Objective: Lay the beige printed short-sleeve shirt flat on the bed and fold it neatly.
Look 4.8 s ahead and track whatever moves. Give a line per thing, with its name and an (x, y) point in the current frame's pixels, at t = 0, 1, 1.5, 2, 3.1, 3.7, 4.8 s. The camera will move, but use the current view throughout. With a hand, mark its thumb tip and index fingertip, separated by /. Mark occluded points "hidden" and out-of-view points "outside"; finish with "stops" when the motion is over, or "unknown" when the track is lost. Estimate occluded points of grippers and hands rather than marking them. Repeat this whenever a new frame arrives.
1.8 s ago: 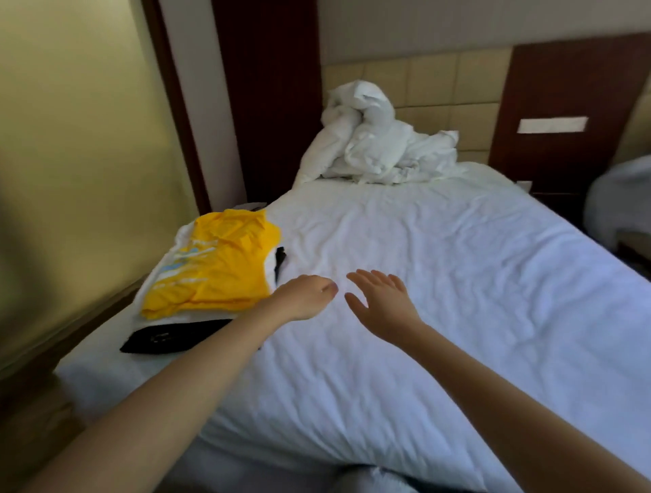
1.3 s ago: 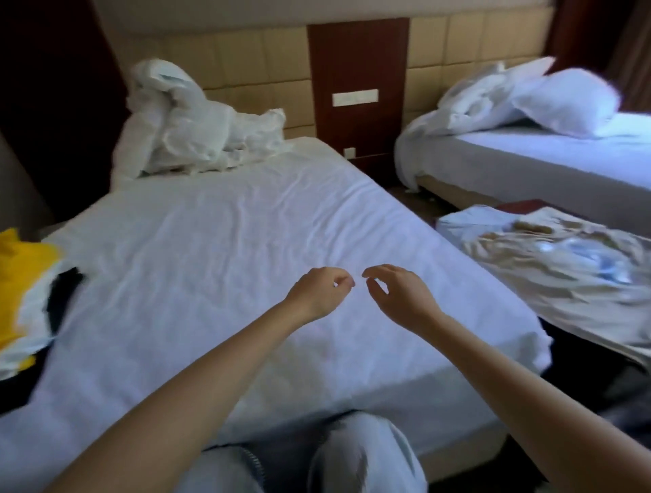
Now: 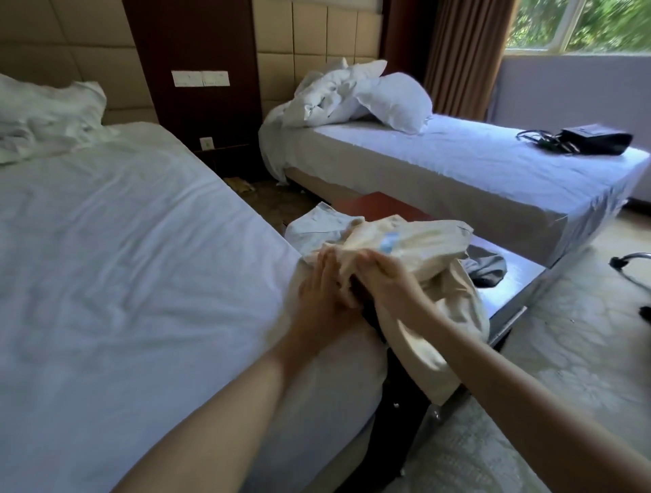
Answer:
beige printed short-sleeve shirt: (412, 274) (378, 304) (257, 348) outside outside outside hidden
left hand: (358, 288)/(339, 268) (322, 256)/(316, 254) unknown
right hand: (360, 253)/(348, 273) (341, 296)/(348, 281) unknown

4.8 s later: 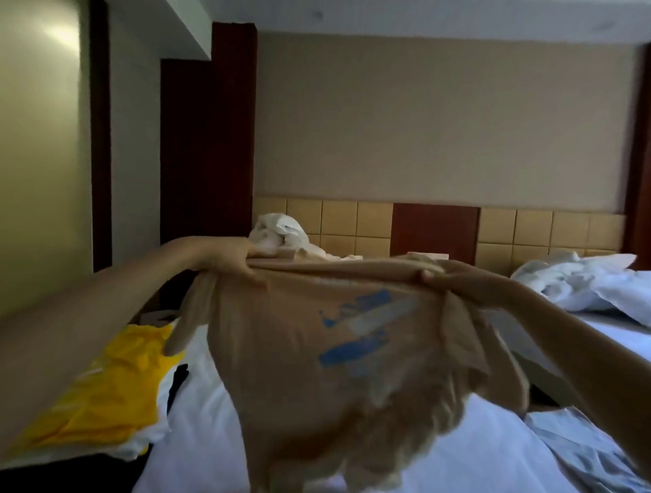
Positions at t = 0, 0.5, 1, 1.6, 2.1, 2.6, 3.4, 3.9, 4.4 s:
beige printed short-sleeve shirt: (341, 361) (330, 432) (324, 339) (323, 382) (324, 391) (324, 418) (321, 440) (323, 430) (328, 434)
left hand: (280, 288)/(283, 263) (275, 354)/(280, 349) (271, 271)/(269, 272) (264, 413)/(265, 400) (275, 434)/(274, 432) (226, 479)/(261, 448) outside outside/(380, 489) outside/(429, 481)
right hand: (409, 278)/(398, 272) (395, 371)/(395, 371) (381, 280)/(376, 272) (379, 417)/(379, 405) (385, 440)/(379, 436) outside/(413, 479) outside (450, 486)/(435, 474) (448, 442)/(457, 457)

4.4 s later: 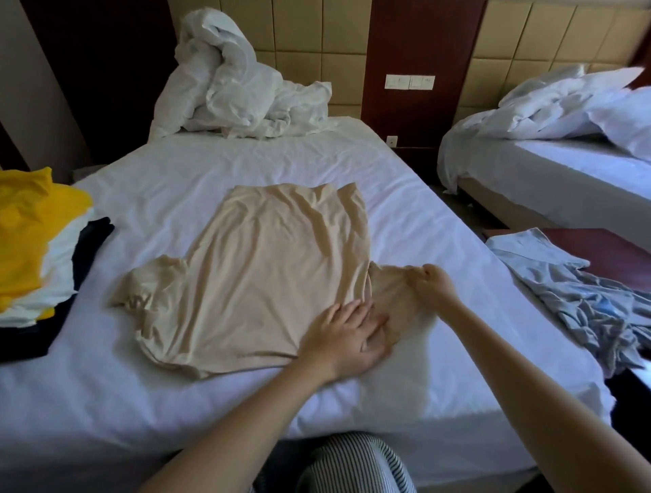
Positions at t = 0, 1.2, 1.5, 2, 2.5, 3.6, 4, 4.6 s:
beige printed short-sleeve shirt: (280, 276) (293, 257) (291, 252) (305, 284) (283, 275) (278, 270) (276, 275) (266, 275)
left hand: (387, 349)/(387, 308) (428, 258)/(434, 259) (411, 277)/(396, 274) (378, 248)/(396, 257) (342, 255)/(328, 270) (298, 299)/(299, 293) (319, 267)/(323, 252) (290, 297)/(295, 273)
right hand: (411, 271)/(417, 284) (458, 306)/(468, 285) (442, 301)/(465, 302) (431, 285)/(441, 268) (378, 330)/(382, 301) (377, 354)/(351, 332) (358, 360)/(344, 333) (358, 359)/(345, 334)

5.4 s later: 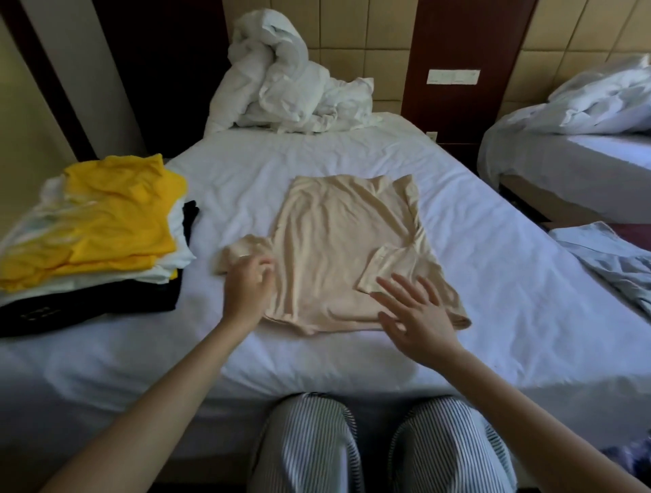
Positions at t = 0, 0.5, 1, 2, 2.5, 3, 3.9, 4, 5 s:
beige printed short-sleeve shirt: (348, 254) (343, 257) (347, 251) (352, 252) (355, 253) (345, 258) (352, 255) (354, 254) (381, 288)
left hand: (273, 267)/(273, 268) (237, 265)/(231, 268) (298, 258)/(315, 235) (291, 260)/(293, 270) (321, 268)/(328, 255) (294, 340)/(303, 289) (286, 311)/(299, 300) (285, 309)/(295, 296) (283, 247)/(276, 264)
right hand: (377, 303)/(372, 296) (254, 316)/(250, 310) (303, 314)/(292, 304) (308, 297)/(308, 272) (315, 293)/(310, 278) (406, 333)/(412, 295) (432, 330)/(424, 313) (440, 322)/(436, 312) (511, 236)/(518, 260)

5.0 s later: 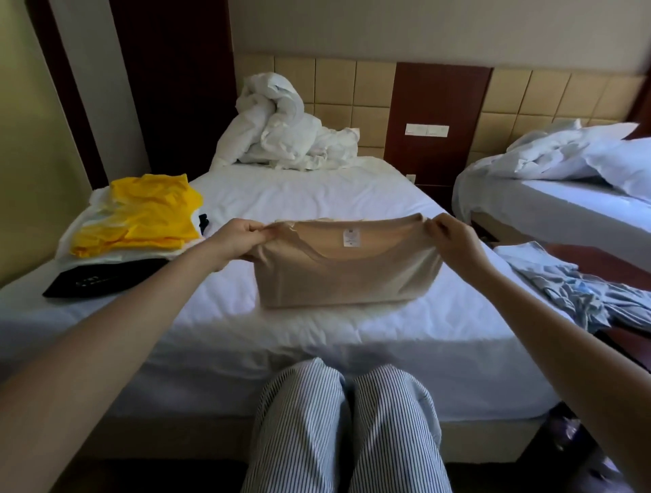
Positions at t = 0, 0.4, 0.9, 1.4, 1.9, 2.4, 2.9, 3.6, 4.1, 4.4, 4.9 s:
beige printed short-sleeve shirt: (348, 262) (339, 259) (333, 272) (332, 259) (334, 242) (335, 250) (339, 261) (394, 252) (394, 258) (394, 258) (381, 259)
left hand: (280, 227)/(275, 240) (289, 211)/(279, 219) (290, 221)/(284, 229) (272, 229)/(265, 229) (281, 257)/(273, 267) (257, 267)/(261, 265) (275, 267)/(268, 271) (414, 289)/(418, 272) (355, 286)/(371, 279) (381, 275)/(378, 281) (420, 252)/(404, 242)
right hand: (428, 222)/(434, 237) (390, 210)/(394, 222) (367, 219)/(371, 228) (387, 231)/(388, 229) (403, 259)/(405, 269) (413, 274)/(418, 280) (417, 291)/(422, 291) (426, 283)/(420, 291) (412, 285)/(416, 293) (415, 287)/(416, 295) (416, 298)/(414, 292)

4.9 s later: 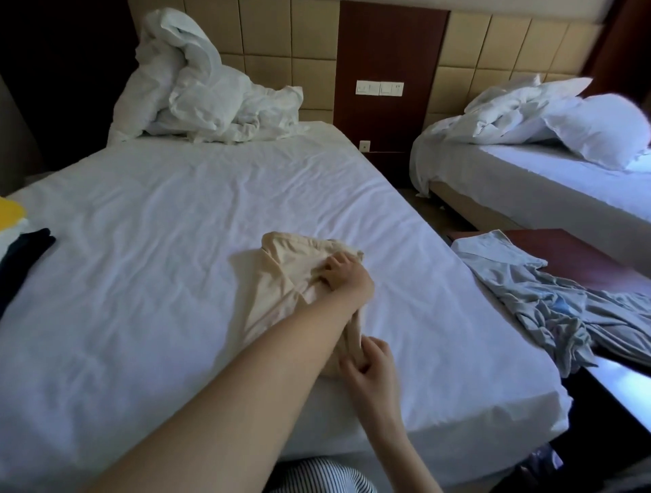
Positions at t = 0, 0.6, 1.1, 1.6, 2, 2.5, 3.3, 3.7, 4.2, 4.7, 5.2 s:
beige printed short-sleeve shirt: (300, 293) (272, 294) (288, 302) (283, 293) (284, 300) (283, 302) (287, 307) (287, 307) (293, 304) (259, 309) (44, 246)
left hand: (360, 267)/(339, 252) (217, 265)/(215, 265) (273, 214)/(270, 230) (284, 297)/(289, 284) (261, 383)/(273, 323) (255, 362)/(251, 355) (289, 258)/(281, 244) (291, 315)/(299, 291) (268, 287)/(244, 273) (227, 276)/(227, 257) outside/(6, 170)
right hand: (346, 359)/(343, 353) (225, 321)/(217, 333) (285, 323)/(286, 330) (295, 301)/(311, 277) (290, 341)/(299, 303) (302, 378)/(296, 339) (300, 267)/(308, 251) (310, 266)/(311, 254) (308, 286)/(328, 295) (280, 280)/(275, 268) (76, 200)/(64, 178)

